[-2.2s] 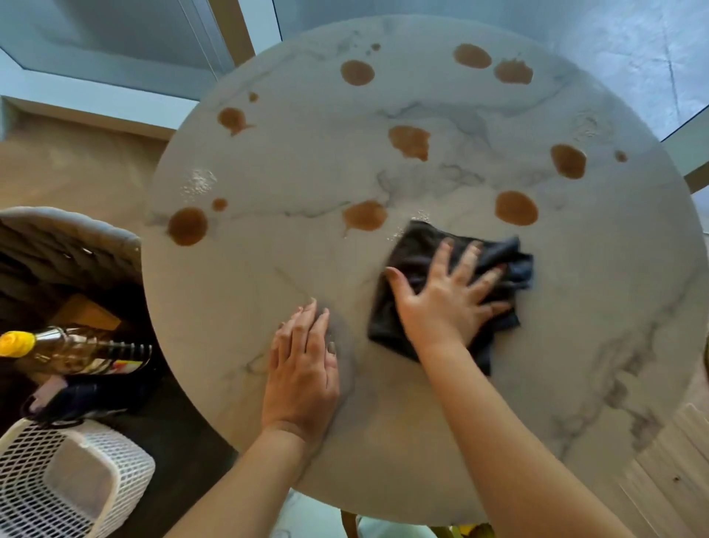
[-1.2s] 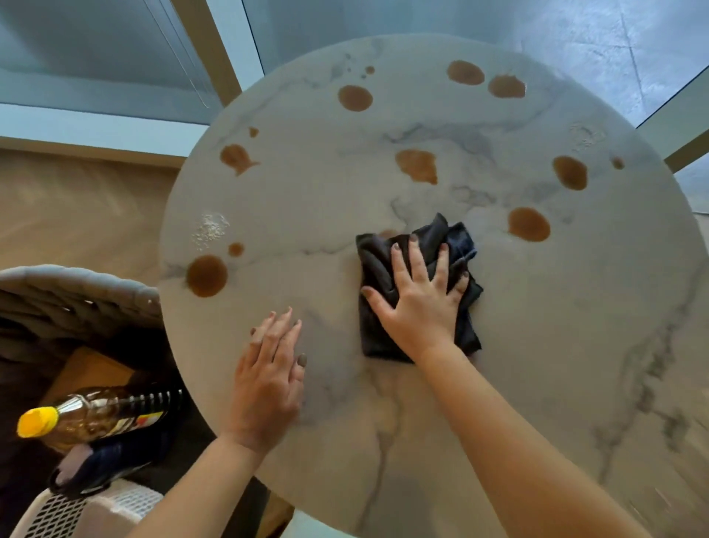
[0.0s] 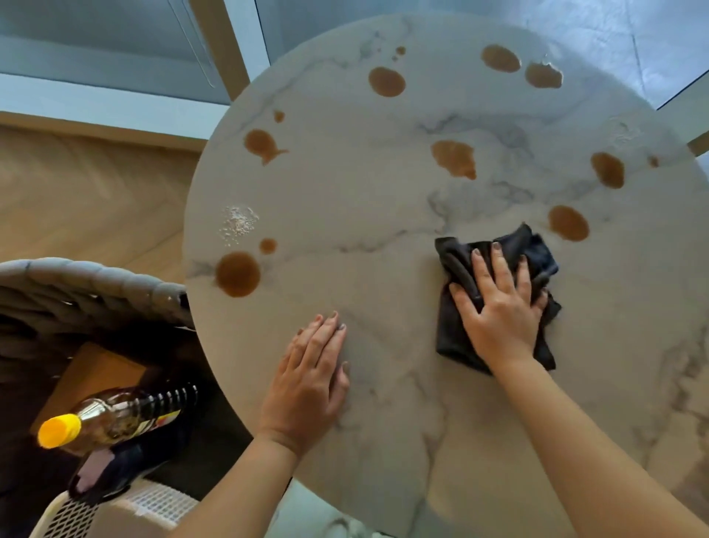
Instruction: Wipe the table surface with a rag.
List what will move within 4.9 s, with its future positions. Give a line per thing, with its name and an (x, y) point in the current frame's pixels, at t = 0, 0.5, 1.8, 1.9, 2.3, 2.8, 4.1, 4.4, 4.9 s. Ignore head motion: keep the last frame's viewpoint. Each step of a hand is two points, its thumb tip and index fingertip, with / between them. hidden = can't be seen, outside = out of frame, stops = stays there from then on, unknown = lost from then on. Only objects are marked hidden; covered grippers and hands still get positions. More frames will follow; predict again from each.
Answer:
dark gray rag: (497, 300) (468, 302) (270, 250) (316, 236) (276, 271) (317, 295) (305, 301) (402, 303) (363, 219)
left hand: (341, 363)/(339, 325) (254, 361)/(255, 336) (252, 353)/(212, 327) (250, 355)/(210, 327) (244, 358)/(204, 329) (232, 375)/(207, 340) (193, 324)/(190, 293) (222, 299)/(213, 273) (226, 297)/(223, 282)
right hand: (452, 285)/(474, 255) (420, 289)/(441, 255) (243, 273)/(222, 250) (292, 256)/(275, 231) (256, 295)/(227, 280) (300, 323)/(267, 308) (268, 323)/(247, 290) (369, 319)/(352, 286) (327, 229)/(317, 199)

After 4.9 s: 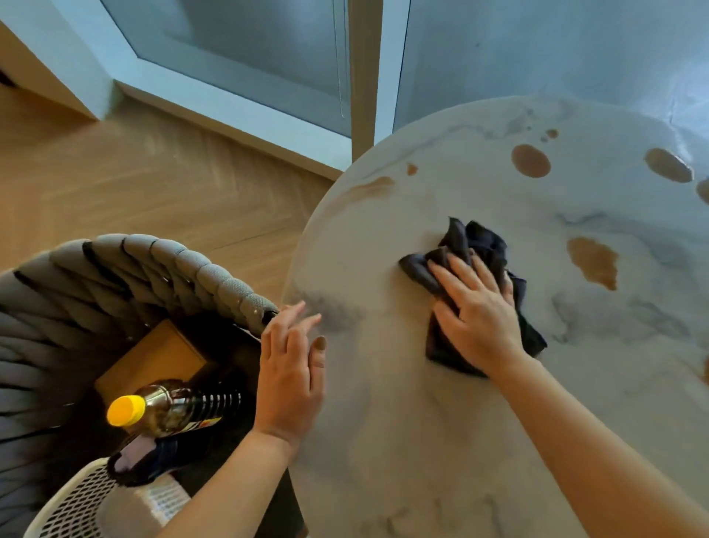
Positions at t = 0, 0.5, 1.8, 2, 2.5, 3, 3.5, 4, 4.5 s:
dark gray rag: (476, 297) (466, 236) (341, 293) (463, 302) (600, 389) (646, 366) (641, 286) (618, 259) (589, 263)
left hand: (319, 336)/(317, 317) (324, 342)/(325, 317) (317, 338)/(302, 313) (322, 332)/(305, 303) (367, 343)/(360, 310) (457, 285)/(456, 264) (449, 281)/(442, 258) stops
right hand: (435, 296)/(431, 260) (432, 233)/(428, 202) (314, 308)/(292, 281) (429, 307)/(416, 271) (551, 370)/(565, 333) (602, 335)/(619, 307) (604, 258)/(622, 234) (579, 235)/(592, 210) (546, 245)/(556, 214)

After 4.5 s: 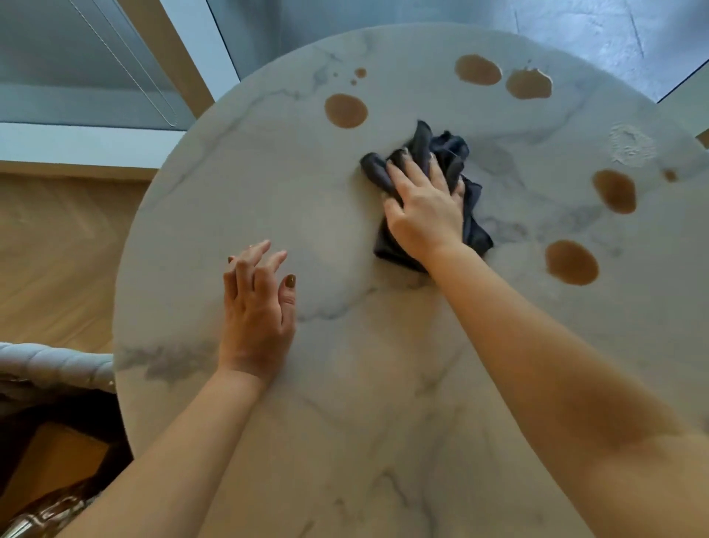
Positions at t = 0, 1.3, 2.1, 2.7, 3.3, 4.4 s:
dark gray rag: (428, 200) (498, 448) (627, 294) (527, 302) (556, 395) (649, 293)
left hand: (287, 276)/(278, 253) (294, 282)/(289, 264) (437, 341)/(404, 296) (431, 337)/(400, 296) (412, 335)/(399, 296) (466, 267)/(453, 239)
right hand: (382, 196)/(384, 160) (446, 456)/(438, 397) (583, 272)/(602, 236) (489, 312)/(475, 269) (526, 418)/(497, 374) (605, 290)/(594, 253)

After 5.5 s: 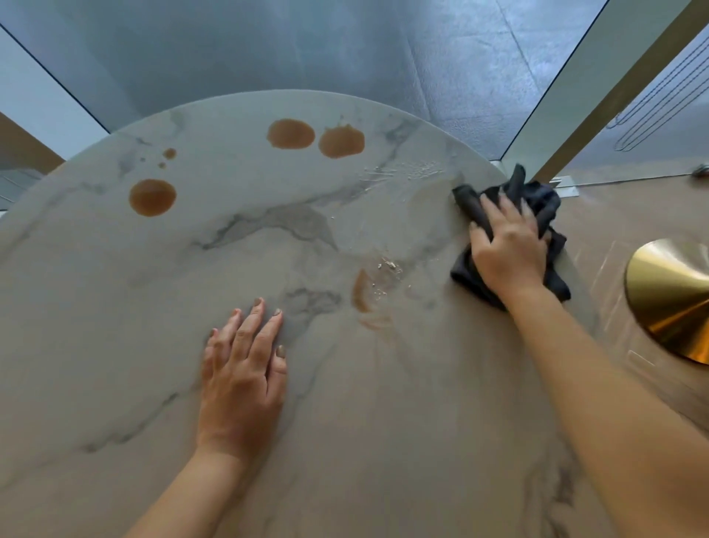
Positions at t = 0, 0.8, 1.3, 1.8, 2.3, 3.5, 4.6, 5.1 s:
dark gray rag: (512, 238) (384, 265) (401, 316) (340, 344) (296, 348) (227, 353) (198, 246) (190, 271)
left hand: (276, 349)/(273, 315) (275, 351)/(274, 315) (275, 350)/(274, 313) (263, 342)/(236, 300) (227, 382)/(228, 339) (254, 383)/(244, 323) (240, 257)/(235, 211) (230, 283)/(220, 237)
right hand: (471, 224)/(481, 196) (352, 276)/(333, 245) (367, 335)/(349, 298) (312, 369)/(287, 334) (241, 346)/(232, 305) (380, 243)/(378, 226) (306, 247)/(317, 211) (307, 244)/(318, 210)

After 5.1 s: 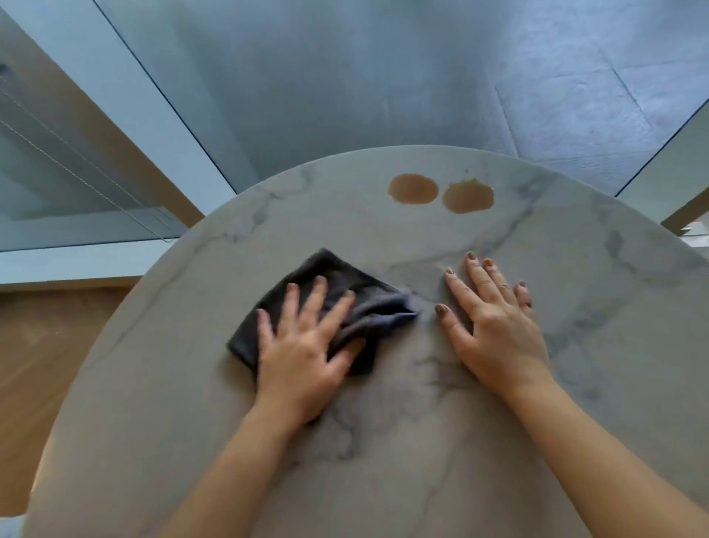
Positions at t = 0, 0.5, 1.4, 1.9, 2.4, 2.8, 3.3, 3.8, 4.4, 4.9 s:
dark gray rag: (318, 327) (339, 306) (418, 241) (439, 235) (469, 237) (490, 229) (507, 256) (480, 292) (625, 512) outside
left hand: (357, 344)/(347, 292) (395, 315)/(391, 273) (486, 259)/(493, 226) (503, 258)/(512, 225) (541, 268)/(554, 233) (571, 259)/(577, 219) (601, 300)/(602, 258) (587, 351)/(590, 305) outside outside
right hand: (442, 309)/(447, 269) (535, 300)/(538, 271) (545, 303)/(542, 263) (581, 297)/(579, 290) (593, 298)/(587, 293) (613, 333)/(609, 280) outside outside outside/(636, 478) outside

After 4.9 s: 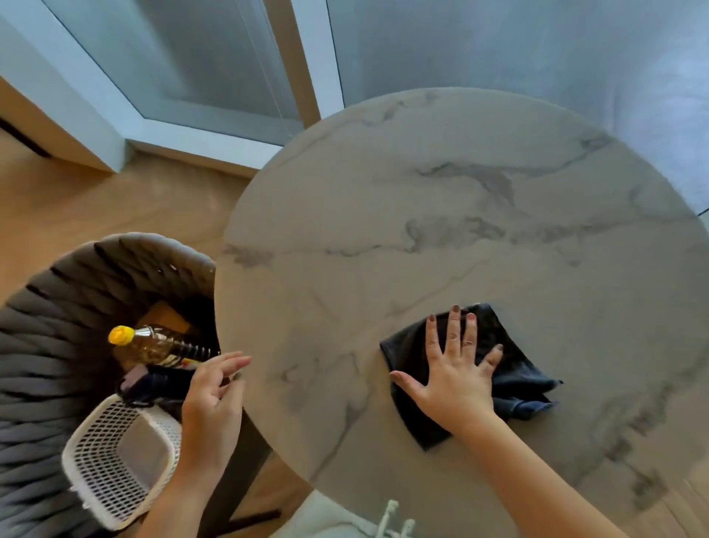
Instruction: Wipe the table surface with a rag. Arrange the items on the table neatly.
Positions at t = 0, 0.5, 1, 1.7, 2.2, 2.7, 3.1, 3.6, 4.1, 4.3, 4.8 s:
dark gray rag: (463, 373) (402, 411) (220, 463) (151, 455) (167, 459) (167, 459) (167, 459) hidden hidden hidden hidden
plastic sauce bottle with yellow cap: (161, 345) (161, 345) (161, 345) (161, 345) (161, 345) (151, 357) (113, 294) (275, 136) (519, 128) (559, 134) (566, 135)
left hand: (243, 372)/(255, 356) (240, 509)/(250, 493) outside/(101, 514) (26, 487)/(31, 480) (88, 430)/(92, 414) (117, 390)/(102, 352) (106, 307)/(65, 258) (285, 140)/(251, 70) (542, 108)/(518, 60) (578, 119)/(565, 67) (503, 123)/(491, 90)
right hand: (395, 369)/(435, 313) (310, 433)/(316, 393) (103, 500)/(111, 485) (71, 459)/(89, 423) (81, 354)/(91, 326) (114, 349)/(123, 338) (8, 259)/(37, 233) (217, 36)/(243, 12) (538, 31)/(544, 12) (619, 39)/(599, 15) (497, 49)/(503, 7)

